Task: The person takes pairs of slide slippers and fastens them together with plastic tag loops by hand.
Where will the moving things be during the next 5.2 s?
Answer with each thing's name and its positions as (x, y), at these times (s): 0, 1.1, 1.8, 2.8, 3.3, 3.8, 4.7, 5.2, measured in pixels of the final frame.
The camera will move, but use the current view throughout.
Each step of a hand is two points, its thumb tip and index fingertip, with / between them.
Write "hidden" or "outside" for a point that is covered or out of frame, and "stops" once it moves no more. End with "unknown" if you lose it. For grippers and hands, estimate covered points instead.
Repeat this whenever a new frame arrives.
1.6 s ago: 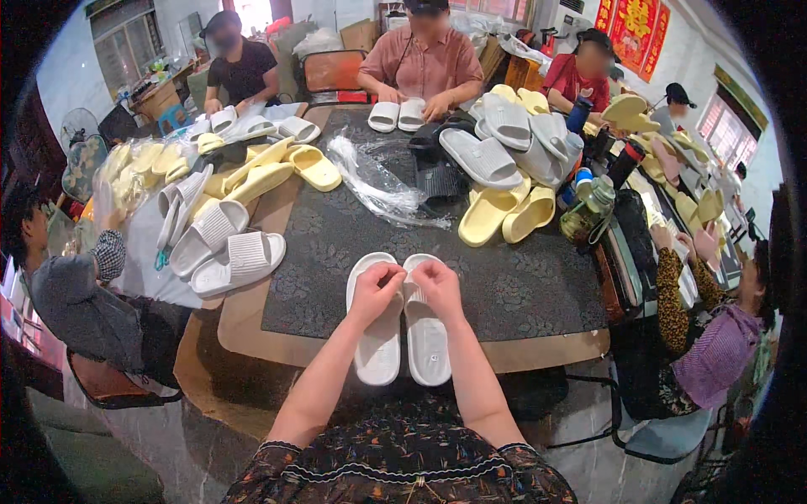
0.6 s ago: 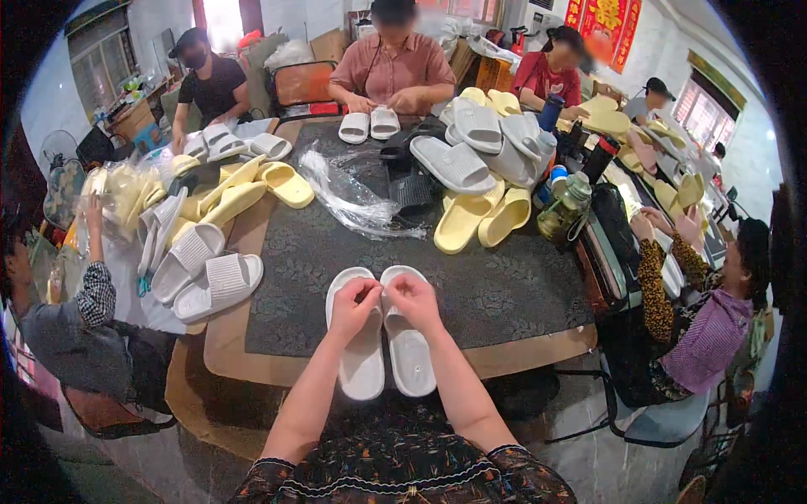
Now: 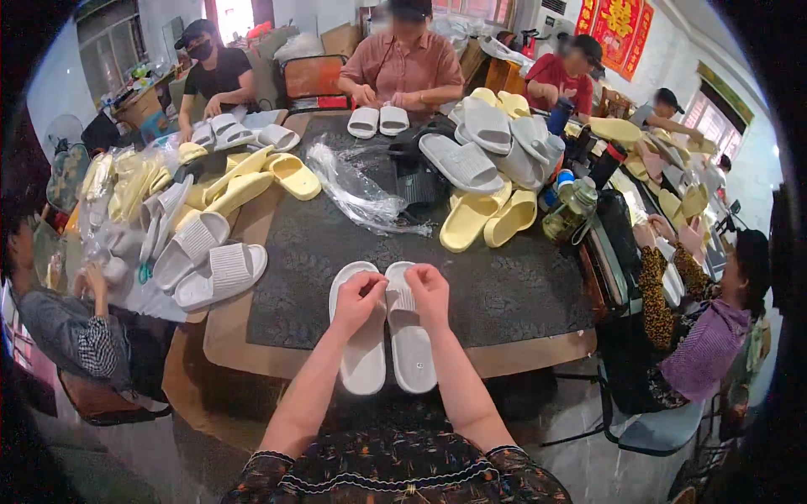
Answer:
pair of light grey slide slippers: (385, 328) (369, 332) (517, 313) (545, 294) stops
pair of light grey slide slippers: (207, 263) (204, 263) (347, 332) hidden hidden hidden (383, 330) (384, 333)
left hand: (383, 284)/(384, 281) (203, 271)/(177, 253) (339, 317)/(326, 285) outside/(337, 460) (265, 500)/(330, 412) (290, 421)/(349, 342) (372, 326)/(371, 273) (384, 275)/(384, 273)
right hand: (408, 271)/(407, 274) (370, 323)/(396, 316) (523, 308)/(534, 304) (428, 318)/(430, 313) (427, 319)/(429, 314) (433, 335)/(443, 316) (427, 318)/(431, 303) (425, 323)/(430, 310)

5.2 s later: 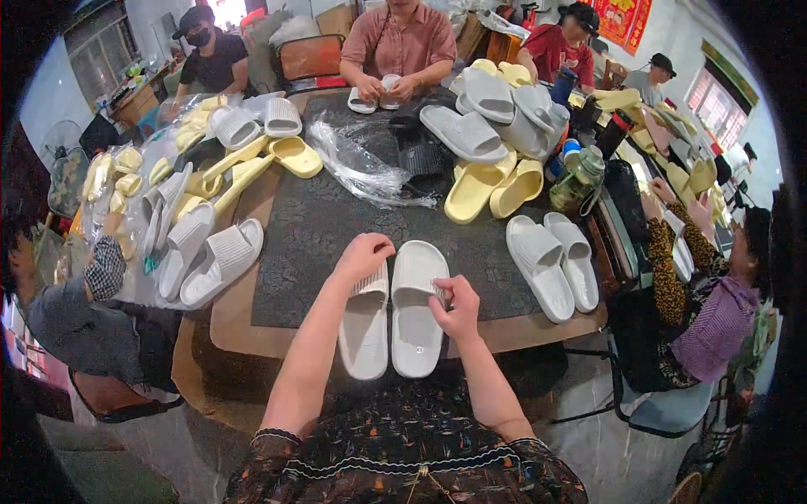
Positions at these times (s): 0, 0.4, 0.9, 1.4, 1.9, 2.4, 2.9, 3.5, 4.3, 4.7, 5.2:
thin clear plastic tag loop: hidden hidden (381, 243) (380, 241) (390, 237) (393, 242) (397, 238) stops
left hand: (391, 251)/(391, 249) (365, 223)/(371, 231) (372, 227)/(377, 229) (369, 229)/(368, 231) (381, 232)/(380, 225) (391, 248)/(391, 246) stops
right hand: (434, 298)/(439, 285) (440, 285)/(441, 276) (392, 242)/(393, 241) (393, 254)/(396, 249) (401, 245)/(402, 245) (400, 246)/(402, 243) (403, 244)/(405, 241) (407, 241)/(408, 241) (410, 238)/(412, 238) (408, 241)/(410, 241) (407, 244)/(409, 245)

